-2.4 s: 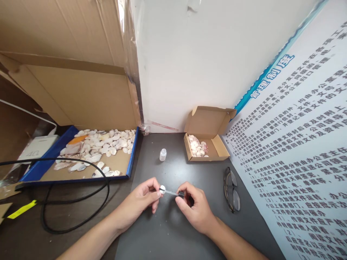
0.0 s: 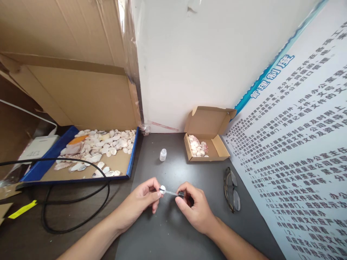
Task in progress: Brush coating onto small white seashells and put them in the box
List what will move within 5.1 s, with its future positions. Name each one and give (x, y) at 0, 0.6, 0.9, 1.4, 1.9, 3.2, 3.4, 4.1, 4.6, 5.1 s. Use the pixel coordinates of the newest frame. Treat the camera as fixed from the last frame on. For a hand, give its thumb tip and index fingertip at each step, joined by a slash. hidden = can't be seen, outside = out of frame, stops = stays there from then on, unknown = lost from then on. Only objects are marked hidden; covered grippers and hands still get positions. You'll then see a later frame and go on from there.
left hand: (163, 191)/(157, 194) (163, 192)/(157, 195) (163, 192)/(157, 195) (163, 192)/(157, 195) (163, 192)/(157, 194) (165, 196)/(159, 195) (163, 199)/(158, 195) (161, 196)/(158, 195) (164, 197)/(159, 196) (164, 195)/(160, 193)

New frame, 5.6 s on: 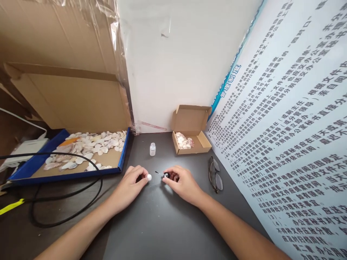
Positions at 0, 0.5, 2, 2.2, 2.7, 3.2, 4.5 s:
applicator brush with black cap: (164, 175) (174, 169) (175, 167) (174, 168) (166, 179) stops
left hand: (150, 176)/(147, 181) (147, 178)/(144, 184) (154, 178)/(150, 177) (153, 175)/(150, 173) stops
right hand: (164, 180)/(163, 175) (171, 172)/(171, 169) (175, 172)/(174, 166) (174, 172)/(175, 169) (168, 185)/(167, 183) (166, 183)/(166, 187) (169, 174)/(172, 187)

